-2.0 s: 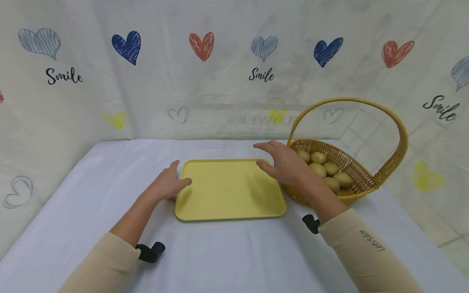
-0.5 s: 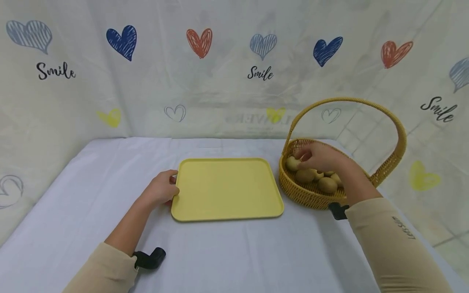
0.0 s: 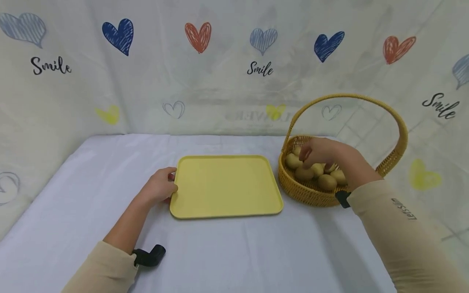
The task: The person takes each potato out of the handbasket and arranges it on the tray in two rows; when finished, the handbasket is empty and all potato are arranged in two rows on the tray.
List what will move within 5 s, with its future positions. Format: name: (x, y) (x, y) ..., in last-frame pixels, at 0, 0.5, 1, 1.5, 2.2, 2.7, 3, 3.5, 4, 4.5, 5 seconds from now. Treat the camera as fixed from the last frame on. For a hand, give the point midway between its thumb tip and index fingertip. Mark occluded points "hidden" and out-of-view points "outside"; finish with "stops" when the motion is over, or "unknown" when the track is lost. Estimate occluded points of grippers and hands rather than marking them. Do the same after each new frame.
small yellow-brown potato: (303, 173) (303, 173) (304, 172) (305, 173) (303, 167) (303, 157) (300, 153) (288, 145) (273, 143) (257, 140) (241, 142)
right hand: (308, 165) (304, 167) (303, 169) (304, 172) (305, 167) (306, 156) (303, 152) (291, 142) (277, 139) (261, 138) (246, 139)

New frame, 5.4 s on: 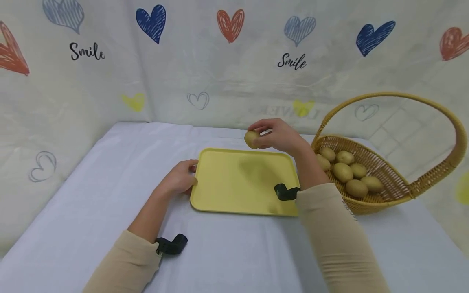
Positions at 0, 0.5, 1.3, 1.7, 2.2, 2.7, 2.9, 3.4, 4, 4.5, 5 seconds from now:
small yellow-brown potato: (252, 139) (236, 142) (213, 151) (212, 156) stops
right hand: (258, 137) (241, 142) (217, 150) (214, 153) (212, 156) (213, 158) (213, 157) (220, 151) (231, 143) (244, 140) (267, 142)

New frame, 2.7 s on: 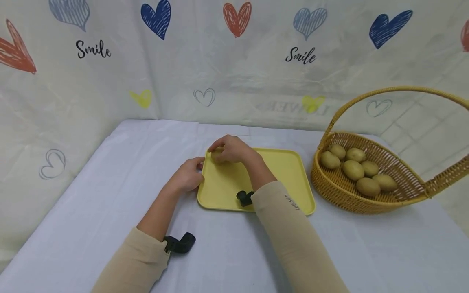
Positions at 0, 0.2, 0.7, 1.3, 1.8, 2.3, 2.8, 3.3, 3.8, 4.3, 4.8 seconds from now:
right hand: (220, 155) (220, 155) (226, 148) (238, 140) (251, 137) (275, 140) (296, 142) (320, 145) (345, 144) (357, 146) (361, 146)

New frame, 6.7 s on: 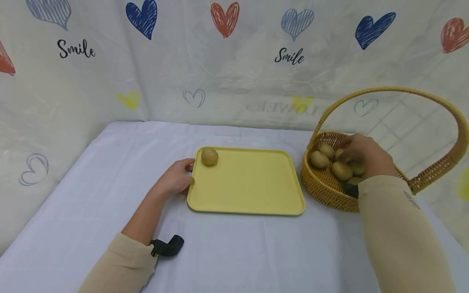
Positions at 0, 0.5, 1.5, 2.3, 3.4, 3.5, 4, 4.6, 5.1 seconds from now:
small yellow-brown potato: (341, 155) (343, 153) (340, 135) (334, 135) (299, 131) (295, 130) (270, 134) (249, 143) (242, 148)
right hand: (349, 154) (348, 151) (345, 130) (338, 131) (304, 127) (300, 126) (274, 131) (254, 140) (246, 146)

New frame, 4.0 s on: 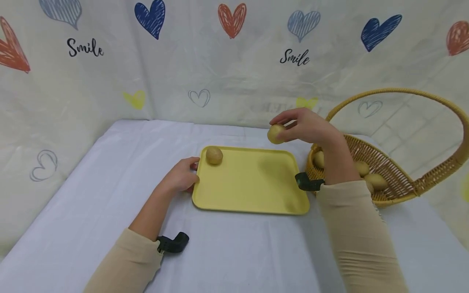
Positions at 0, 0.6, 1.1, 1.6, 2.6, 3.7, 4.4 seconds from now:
small yellow-brown potato: (276, 134) (255, 142) (247, 148) (241, 153) (237, 155) stops
right hand: (279, 131) (259, 139) (251, 146) (246, 152) (239, 154) (238, 154) (245, 145)

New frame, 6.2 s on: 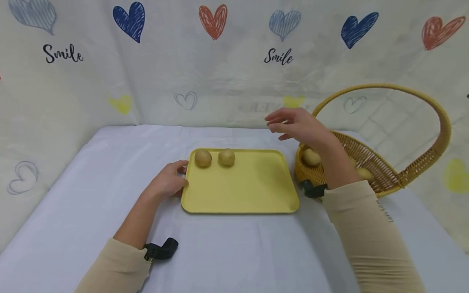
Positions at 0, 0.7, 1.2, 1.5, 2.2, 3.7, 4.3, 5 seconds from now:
small yellow-brown potato: (333, 167) (333, 167) (333, 167) (333, 167) (333, 167) (333, 168) (331, 158) (325, 147)
right hand: (274, 124) (297, 128) (308, 137) (319, 138) (335, 151) (337, 165) (333, 154) (328, 142)

